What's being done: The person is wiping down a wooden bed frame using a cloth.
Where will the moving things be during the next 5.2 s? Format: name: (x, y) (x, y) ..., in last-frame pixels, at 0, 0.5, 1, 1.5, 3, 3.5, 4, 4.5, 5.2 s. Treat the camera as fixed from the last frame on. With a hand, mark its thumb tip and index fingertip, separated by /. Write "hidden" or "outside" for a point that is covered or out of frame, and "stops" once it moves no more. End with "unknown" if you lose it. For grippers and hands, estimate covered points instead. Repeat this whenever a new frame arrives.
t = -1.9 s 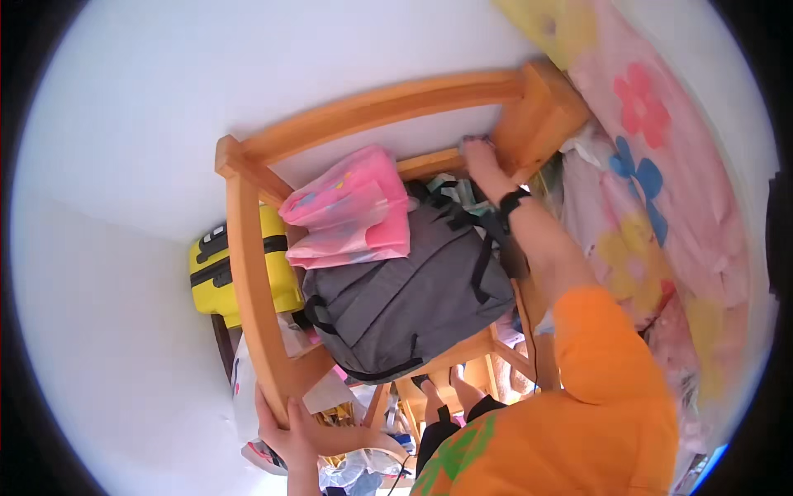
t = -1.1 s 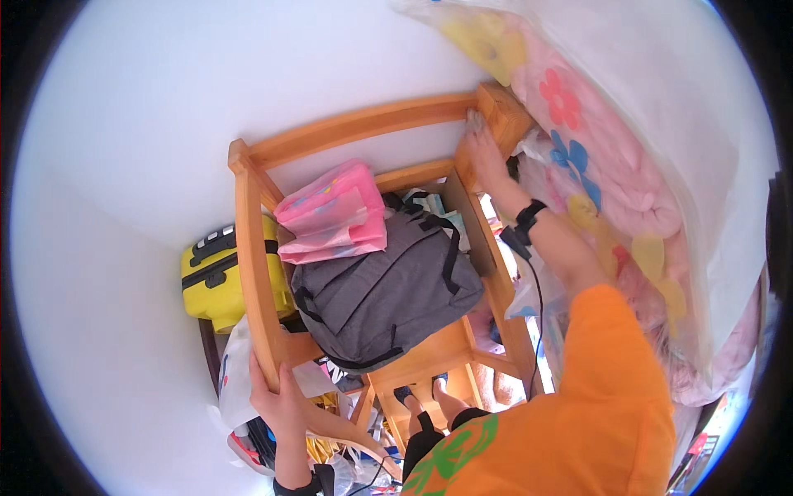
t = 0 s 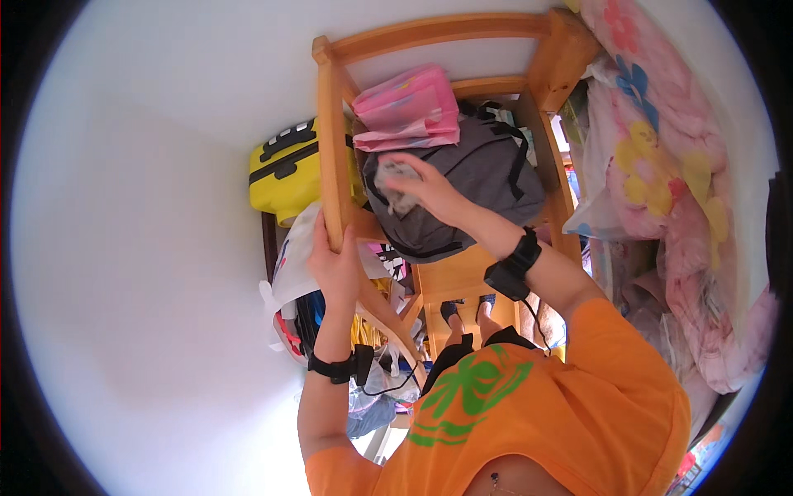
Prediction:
grey cleaning cloth: (396, 184) (324, 161) (335, 147) (325, 168) (352, 215) (335, 90) (337, 170) (335, 210) (535, 298)
left hand: (349, 230)/(323, 210) (307, 240)/(317, 219) (316, 312)/(306, 307) (394, 368)/(393, 363) (381, 365)/(380, 359) (383, 366)/(381, 362) (381, 371)/(381, 365) (352, 336)/(351, 321) (358, 247)/(330, 225)
right hand: (393, 184)/(383, 165) (331, 169)/(323, 164) (331, 152)/(321, 147) (336, 175)/(338, 170) (334, 196)/(325, 184) (323, 75)/(317, 76) (353, 159)/(342, 160) (332, 212)/(322, 209) (535, 299)/(537, 289)

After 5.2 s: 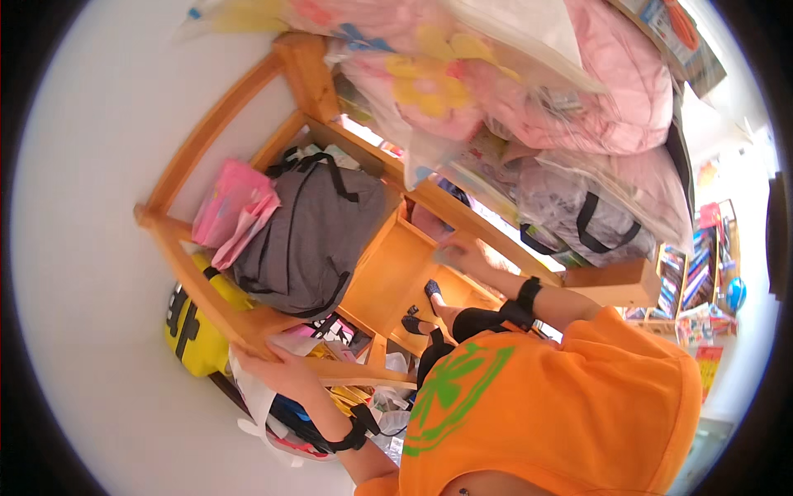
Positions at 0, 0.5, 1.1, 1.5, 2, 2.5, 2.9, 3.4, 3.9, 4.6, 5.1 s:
grey cleaning cloth: (445, 255) (480, 152) (483, 154) (467, 162) (390, 189) (347, 79) (349, 83) (352, 113) (403, 130) (356, 102) (385, 134)
left hand: (267, 342)/(235, 341) (264, 352)/(232, 352) (262, 350)/(231, 351) (260, 350)/(231, 352) (262, 353)/(232, 355) (274, 366)/(242, 371) (271, 361)/(240, 367) (273, 364)/(243, 366) (273, 362)/(244, 364) (269, 361)/(238, 365) (265, 357)/(234, 360)
right hand: (445, 257)/(440, 249) (485, 150)/(492, 133) (485, 153)/(486, 143) (456, 171)/(458, 158) (406, 200)/(396, 182) (338, 84)/(339, 76) (339, 99)/(336, 87) (359, 110)/(348, 105) (400, 146)/(401, 145) (362, 106)/(356, 91) (390, 145)/(388, 127)

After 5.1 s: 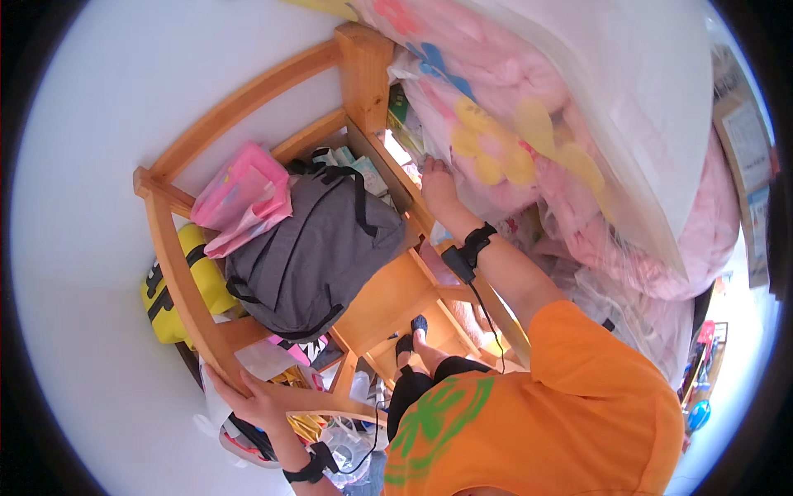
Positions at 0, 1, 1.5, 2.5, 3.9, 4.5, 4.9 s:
grey cleaning cloth: (426, 165) (457, 146) (447, 163) (469, 184) (448, 137) (436, 164) (453, 217)
right hand: (428, 178)/(432, 158) (460, 146)/(453, 130) (456, 176)/(446, 166) (472, 172)/(471, 150) (460, 141)/(439, 128) (446, 167)/(431, 158) (455, 217)/(449, 217)

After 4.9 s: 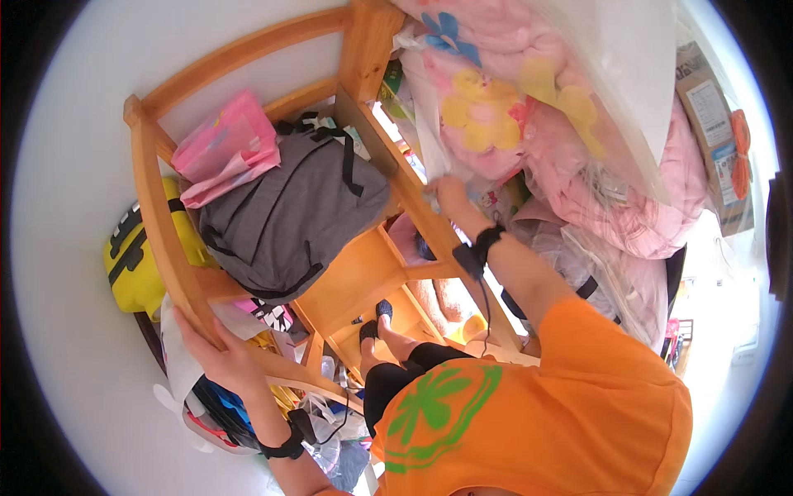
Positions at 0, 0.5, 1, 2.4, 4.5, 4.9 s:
grey cleaning cloth: (431, 191) (464, 158) (501, 190) (478, 199) (500, 334) (645, 309)
left hand: (210, 321)/(177, 308) (206, 323)/(172, 309) (205, 324)/(172, 311) (211, 314)/(172, 311) (168, 286)/(149, 281) (163, 278)/(150, 282)
right hand: (433, 191)/(427, 190) (469, 167)/(460, 153) (504, 190)/(507, 175) (498, 186)/(502, 176) (512, 330)/(504, 320) (643, 325)/(652, 309)

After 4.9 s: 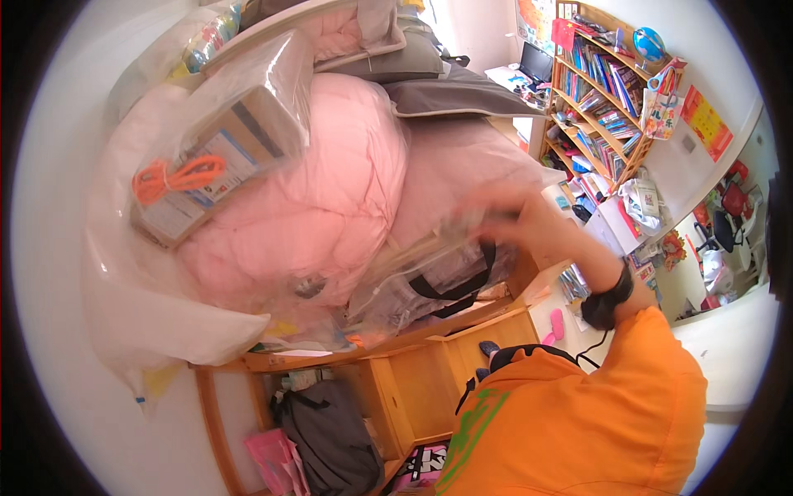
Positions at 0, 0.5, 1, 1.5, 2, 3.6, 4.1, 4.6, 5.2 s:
grey cleaning cloth: (458, 228) (458, 203) (433, 189) (343, 106) (345, 85) hidden (307, 417) (338, 394) (330, 421)
plastic-wrapped cardboard box with orange cable: (223, 149) (223, 149) (223, 149) (223, 149) (220, 142) (231, 306) (282, 449) (305, 412) (295, 426)
left hand: outside outside outside outside outside outside outside outside (379, 464)/(374, 467)
right hand: (483, 230)/(464, 212) (482, 187)/(459, 182) (450, 175)/(428, 170) (355, 101)/(346, 100) (279, 46)/(303, 89) (205, 103)/(199, 101) (255, 432)/(262, 414) (301, 389)/(310, 388) (291, 404)/(304, 412)

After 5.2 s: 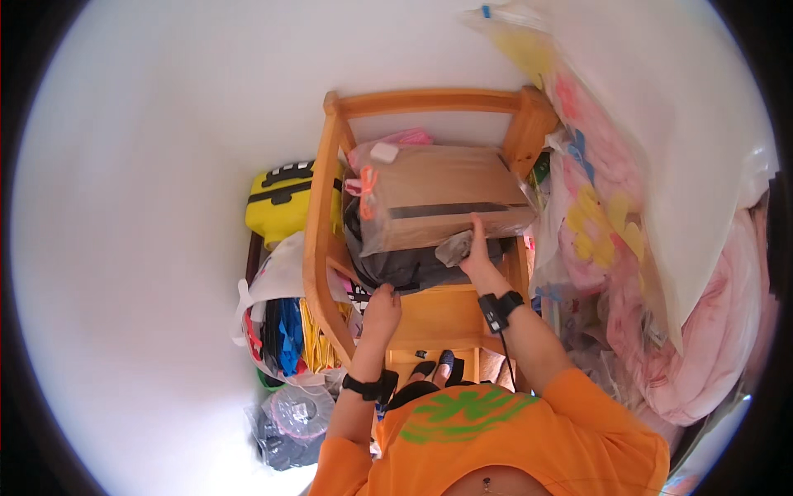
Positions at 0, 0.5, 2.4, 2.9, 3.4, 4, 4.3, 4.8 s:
grey cleaning cloth: (454, 249) (444, 288) hidden hidden hidden hidden hidden hidden
plastic-wrapped cardboard box with orange cable: (440, 196) (463, 184) stops
left hand: (395, 297)/(390, 288) (430, 277)/(427, 267) (586, 335)/(609, 319) (758, 267)/(764, 249) (432, 268)/(444, 254) (406, 252)/(416, 243) (453, 267)/(468, 247) (433, 283)/(448, 264)
right hand: (482, 212)/(463, 216) (453, 258)/(439, 253) unknown

